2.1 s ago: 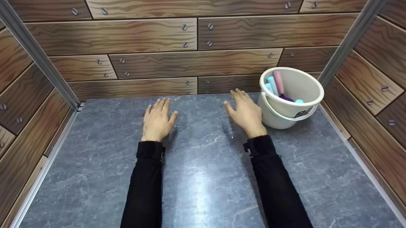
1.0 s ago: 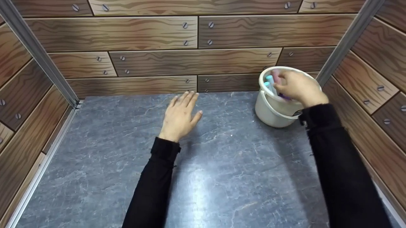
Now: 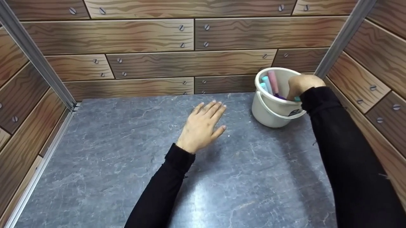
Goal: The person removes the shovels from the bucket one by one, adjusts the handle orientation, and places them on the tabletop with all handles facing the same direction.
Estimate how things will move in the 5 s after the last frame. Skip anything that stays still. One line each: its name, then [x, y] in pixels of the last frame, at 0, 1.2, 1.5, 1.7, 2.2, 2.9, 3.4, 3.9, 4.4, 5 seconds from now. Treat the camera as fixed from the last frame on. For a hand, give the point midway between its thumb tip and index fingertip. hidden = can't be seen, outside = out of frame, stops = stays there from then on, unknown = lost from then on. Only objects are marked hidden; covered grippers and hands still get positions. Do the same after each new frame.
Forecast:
light blue toy shovel: [297, 99] [286, 93] [289, 93] [291, 92] [294, 86] [288, 72] [274, 68] [257, 76] [243, 87] [226, 98]
left hand: [231, 120] [227, 118] [226, 117] [226, 117] [226, 117] [224, 115] [223, 114] [221, 111] [220, 108] [218, 105]
right hand: [300, 103] [286, 90] [289, 87] [292, 84] [300, 72] [294, 63] [282, 63] [268, 73] [253, 85] [240, 98]

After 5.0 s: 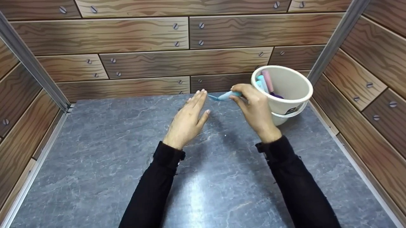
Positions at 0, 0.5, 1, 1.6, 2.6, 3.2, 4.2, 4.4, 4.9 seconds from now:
light blue toy shovel: [222, 98] [216, 105] [213, 110] [212, 112] [190, 111] [167, 106] [135, 102] [130, 102] [123, 103]
left hand: [214, 105] [215, 109] [218, 115] [217, 116] [192, 115] [170, 110] [140, 108] [134, 109] [127, 105]
right hand: [235, 97] [228, 107] [221, 114] [220, 114] [208, 123] [204, 130] [199, 137] unknown

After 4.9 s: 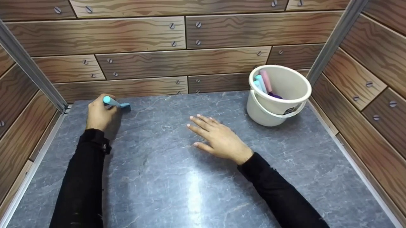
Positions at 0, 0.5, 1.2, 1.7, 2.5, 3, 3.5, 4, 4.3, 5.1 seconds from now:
left hand: [125, 106] [119, 106] [123, 114] [125, 119] [135, 104] [152, 102] [162, 105] [173, 110] [179, 111] [200, 123]
right hand: [197, 137] [198, 137] [199, 136] [200, 136] [202, 133] [203, 132] [206, 129] unknown

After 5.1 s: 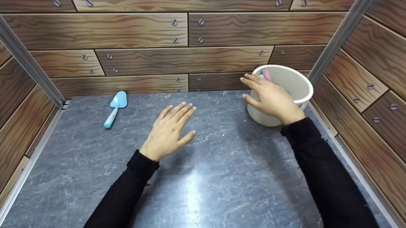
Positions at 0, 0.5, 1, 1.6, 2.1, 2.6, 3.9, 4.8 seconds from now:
purple toy shovel with pink handle: [267, 76] [267, 76] [267, 76] [271, 93] [272, 93] [273, 91] [278, 89] [277, 75]
left hand: [201, 122] [212, 131] [219, 138] [219, 139] [219, 139] [218, 139] [218, 139] [216, 136]
right hand: [247, 91] [258, 83] [266, 83] [263, 84] [269, 80] [276, 80] [286, 84] [284, 73]

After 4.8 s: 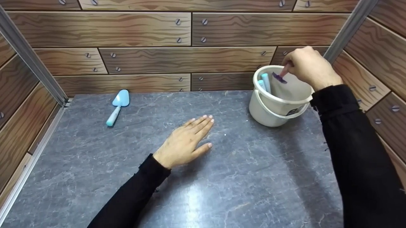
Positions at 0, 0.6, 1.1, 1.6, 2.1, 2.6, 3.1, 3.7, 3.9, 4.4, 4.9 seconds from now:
purple toy shovel with pink handle: [282, 74] [278, 65] [264, 64] [249, 69] [237, 77] [226, 88] [217, 99] [210, 110] [208, 113] [209, 116] [209, 118]
right hand: [286, 74] [281, 68] [271, 68] [259, 76] [250, 84] [237, 96] [230, 106] [225, 117] [226, 119] [224, 121] [222, 124]

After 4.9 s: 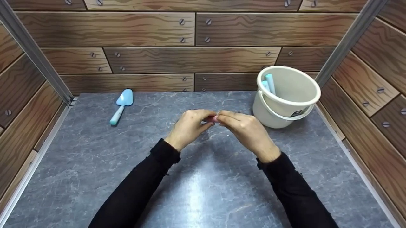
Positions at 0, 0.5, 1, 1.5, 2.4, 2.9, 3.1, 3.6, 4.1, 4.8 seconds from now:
purple toy shovel with pink handle: [211, 118] [204, 115] [179, 101] [154, 94] [140, 96] [139, 97] [140, 98] [142, 100] [143, 103] [143, 105]
left hand: [221, 122] [212, 119] [185, 106] [160, 99] [147, 94] [143, 92] [145, 95] [148, 107] [149, 114] [149, 124]
right hand: [224, 125] [221, 122] [218, 126] [217, 127] stops

